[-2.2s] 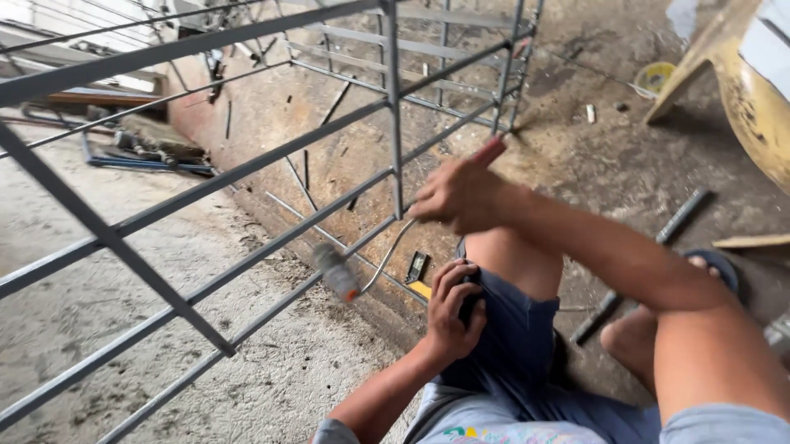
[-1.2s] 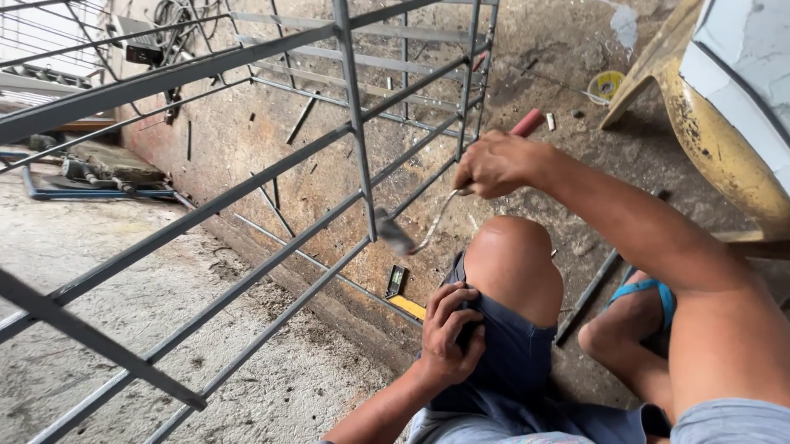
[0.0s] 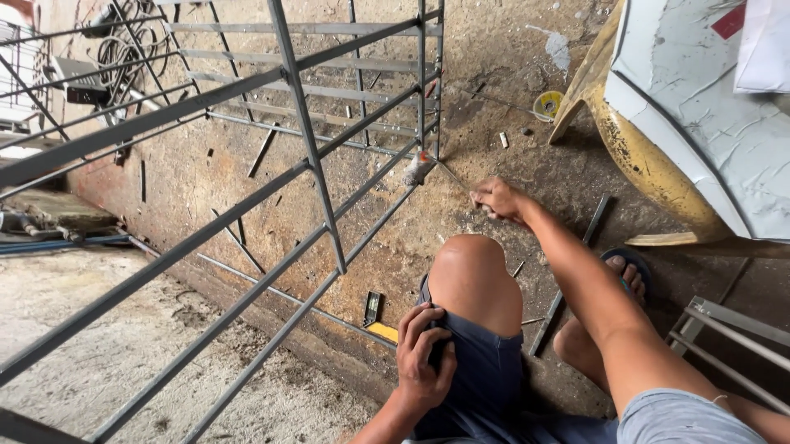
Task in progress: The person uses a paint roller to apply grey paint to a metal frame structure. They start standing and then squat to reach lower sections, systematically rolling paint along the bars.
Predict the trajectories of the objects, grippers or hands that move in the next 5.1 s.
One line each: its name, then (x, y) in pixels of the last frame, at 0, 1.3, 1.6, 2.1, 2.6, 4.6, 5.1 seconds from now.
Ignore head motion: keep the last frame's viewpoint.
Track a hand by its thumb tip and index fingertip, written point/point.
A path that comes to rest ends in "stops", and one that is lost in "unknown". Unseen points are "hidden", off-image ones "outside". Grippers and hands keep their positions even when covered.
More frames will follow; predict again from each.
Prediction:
paint roller with red handle: (454, 176) (420, 230) (400, 247) (380, 248) (390, 238) (441, 199) (458, 153)
left hand: (449, 343)/(447, 334) (456, 404)/(455, 395) (454, 408)/(453, 399) (430, 395)/(430, 387) (430, 379)/(430, 367) (428, 345)/(430, 339) (420, 344)/(423, 337)
right hand: (473, 194)/(474, 209) (424, 245)/(426, 260) (444, 280)/(442, 288) (425, 282)/(417, 275) (418, 272)/(407, 267) (471, 200)/(458, 195) (478, 166)/(478, 180)

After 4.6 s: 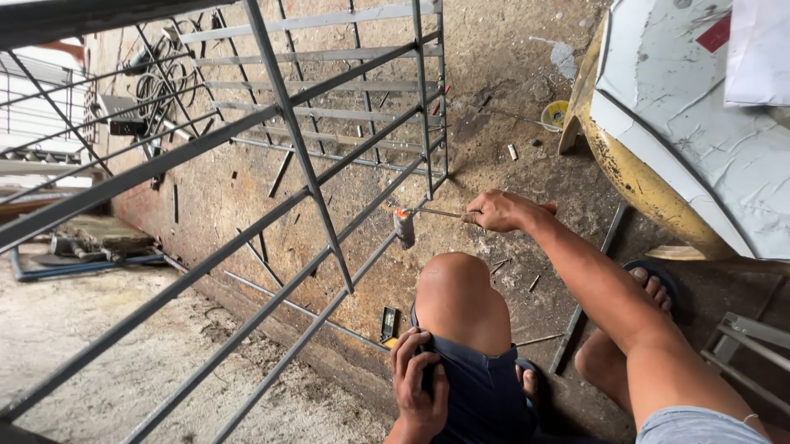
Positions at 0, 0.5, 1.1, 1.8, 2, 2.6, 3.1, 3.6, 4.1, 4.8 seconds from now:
paint roller with red handle: (452, 216) (465, 171) (420, 201) (402, 209) (450, 187) (441, 199) (416, 221) (403, 224) (463, 206) (451, 203)
left hand: (434, 365)/(437, 359) (426, 364)/(429, 357) (422, 368)/(425, 361) (425, 366)/(427, 360) (422, 368)/(424, 361) (426, 366)/(428, 359) (428, 387)/(427, 382) (424, 389)/(424, 385) (422, 371)/(424, 367) (421, 367)/(423, 362)
right hand: (481, 216)/(468, 212) (485, 184)/(487, 197) (432, 221)/(445, 237) (417, 226)/(431, 245) (452, 198)/(462, 219) (439, 217)/(443, 237) (420, 240)/(420, 249) (411, 239)/(409, 249) (456, 224)/(453, 244) (448, 223)/(438, 241)

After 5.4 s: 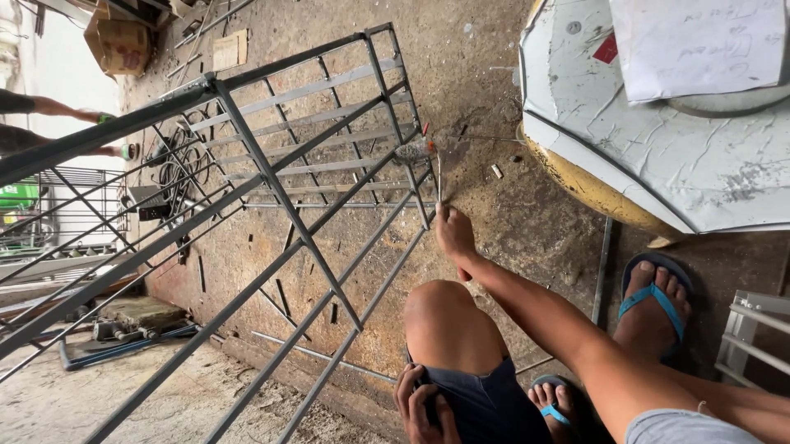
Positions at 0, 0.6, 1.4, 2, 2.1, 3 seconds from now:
paint roller with red handle: (439, 189) (440, 171) (432, 155) (432, 121) (422, 91) (436, 129)
right hand: (442, 205)/(435, 224) (441, 186)/(439, 211) (432, 171)/(426, 196) (431, 138)/(427, 163) (424, 105)/(421, 138) (435, 142)/(428, 168)

